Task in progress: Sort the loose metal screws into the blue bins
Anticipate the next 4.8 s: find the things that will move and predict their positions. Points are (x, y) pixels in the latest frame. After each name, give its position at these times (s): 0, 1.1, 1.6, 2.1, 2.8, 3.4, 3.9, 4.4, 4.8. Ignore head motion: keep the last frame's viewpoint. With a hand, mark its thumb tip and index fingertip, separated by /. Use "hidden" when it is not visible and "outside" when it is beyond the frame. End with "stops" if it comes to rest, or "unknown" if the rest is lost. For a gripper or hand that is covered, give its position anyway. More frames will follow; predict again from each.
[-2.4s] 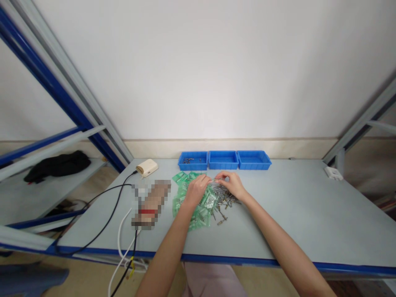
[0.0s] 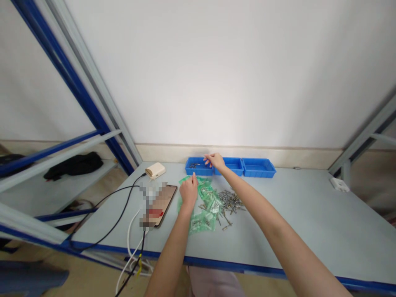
metal screw: hidden (221, 185) (220, 185) (219, 185) (219, 185) (207, 164) hidden hidden hidden
left hand: (194, 174)/(197, 184) (217, 188)/(219, 185) (217, 186)/(217, 185) (216, 186)/(215, 188) (216, 186)/(217, 187) (209, 183)/(207, 187) (209, 184)/(208, 187) (217, 188)/(216, 183) (216, 186)/(215, 188)
right hand: (203, 153)/(203, 162) (222, 186)/(221, 186) (222, 185)/(222, 186) (221, 185)/(222, 186) (221, 184)/(221, 185) (207, 162)/(206, 165) (218, 190)/(214, 188) (223, 185)/(222, 184) (221, 185)/(220, 185)

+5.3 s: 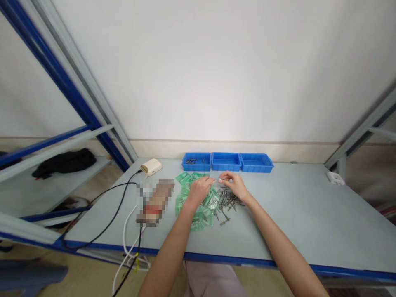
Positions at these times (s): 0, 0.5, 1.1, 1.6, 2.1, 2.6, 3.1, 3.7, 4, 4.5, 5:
metal screw: (217, 181) (217, 180) (216, 177) (201, 154) hidden hidden hidden hidden hidden hidden hidden
metal screw: hidden hidden hidden hidden hidden (238, 188) (218, 181) stops
left hand: (213, 182)/(213, 183) (214, 182)/(212, 184) (212, 179)/(210, 182) (207, 177)/(205, 183) (208, 178)/(207, 183) (208, 178)/(206, 184) (214, 184)/(213, 179) (214, 182)/(213, 182) stops
right hand: (219, 180)/(218, 178) (219, 180)/(219, 181) (217, 175)/(219, 181) (198, 150)/(198, 152) (238, 189)/(238, 186) (240, 187)/(239, 188) (223, 181)/(222, 183) (218, 180)/(218, 183) (217, 182)/(217, 182) stops

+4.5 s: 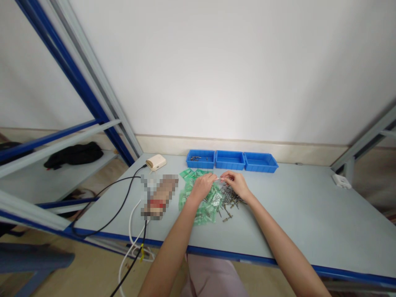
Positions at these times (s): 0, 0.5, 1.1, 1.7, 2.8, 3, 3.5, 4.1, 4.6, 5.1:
metal screw: (219, 178) (219, 178) (204, 156) hidden hidden hidden hidden hidden hidden hidden
metal screw: hidden hidden hidden (238, 183) (217, 178) (220, 178) (219, 178) (220, 179) (215, 170) hidden
left hand: (216, 179)/(215, 182) (216, 178)/(214, 180) (209, 172)/(208, 179) (212, 175)/(209, 180) (215, 178)/(214, 180) (218, 179)/(217, 179) (218, 179)/(217, 178) (218, 179)/(217, 181) (212, 176)/(209, 181) (211, 177)/(210, 182)
right hand: (221, 179)/(220, 178) (220, 179)/(219, 178) (204, 148)/(202, 156) (241, 185)/(239, 182) (219, 178)/(218, 177) (221, 177)/(220, 179) (221, 177)/(221, 180) (222, 177)/(221, 179) (214, 167)/(215, 170) (223, 169)/(222, 170)

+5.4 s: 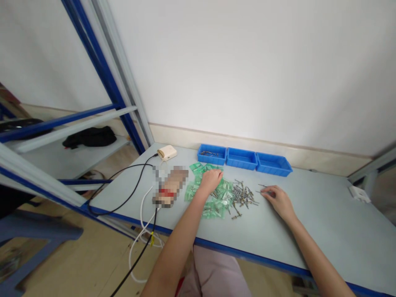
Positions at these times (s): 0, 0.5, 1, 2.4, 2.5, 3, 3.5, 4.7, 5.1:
metal screw: (259, 192) (233, 175) (231, 178) (232, 177) (232, 177) (232, 177) (233, 178) (231, 178) (228, 167)
left hand: (222, 173)/(220, 178) (228, 179)/(230, 174) (229, 179)/(227, 180) (229, 178)/(226, 180) (229, 177)/(227, 178) (230, 178)/(227, 178) (230, 178)/(227, 179) (229, 177)/(225, 180) (222, 173)/(219, 177)
right hand: (262, 194)/(262, 193) (234, 175)/(234, 174) (233, 177)/(233, 179) (235, 177)/(234, 177) (236, 176)/(234, 178) (235, 176)/(234, 178) (235, 176)/(234, 181) (233, 179)/(232, 177) (229, 164)/(228, 170)

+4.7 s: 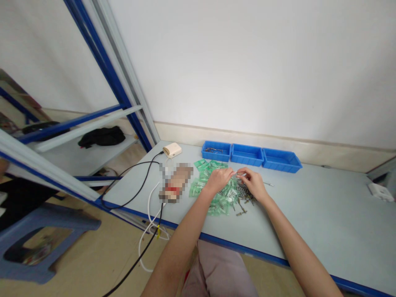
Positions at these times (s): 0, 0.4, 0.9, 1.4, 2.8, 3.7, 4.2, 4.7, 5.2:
metal screw: (236, 174) (232, 162) hidden hidden hidden hidden hidden hidden hidden
metal screw: (269, 185) (269, 185) (266, 183) (264, 180) (238, 173) (237, 171) (237, 172) (219, 160) hidden
left hand: (233, 173)/(230, 175) (227, 169)/(224, 173) (226, 169)/(224, 174) (227, 170)/(226, 172) (234, 173)/(232, 174) (233, 172)/(229, 176) (232, 172)/(230, 176) (212, 155)/(211, 162) (186, 165)/(185, 154)
right hand: (237, 175)/(236, 173) (233, 159)/(233, 166) (247, 148)/(243, 148) (262, 178)/(263, 179) (239, 170)/(238, 175) (237, 173)/(236, 170) (238, 172)/(237, 172) (220, 156)/(223, 163) (234, 168)/(230, 169)

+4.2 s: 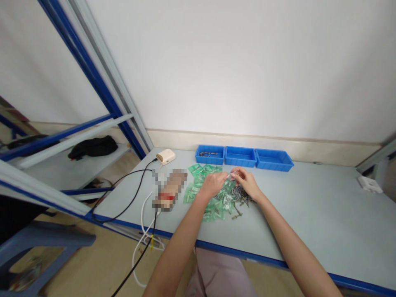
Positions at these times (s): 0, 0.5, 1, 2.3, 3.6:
metal screw: (230, 175) (212, 165) hidden hidden hidden
left hand: (227, 176)/(224, 179) (205, 159)/(205, 166) (179, 172)/(178, 160) (162, 188)/(166, 183) (160, 197)/(166, 191)
right hand: (231, 175)/(231, 175) (213, 160)/(217, 167) (228, 171)/(224, 172) (258, 200)/(257, 200) (258, 198)/(258, 198)

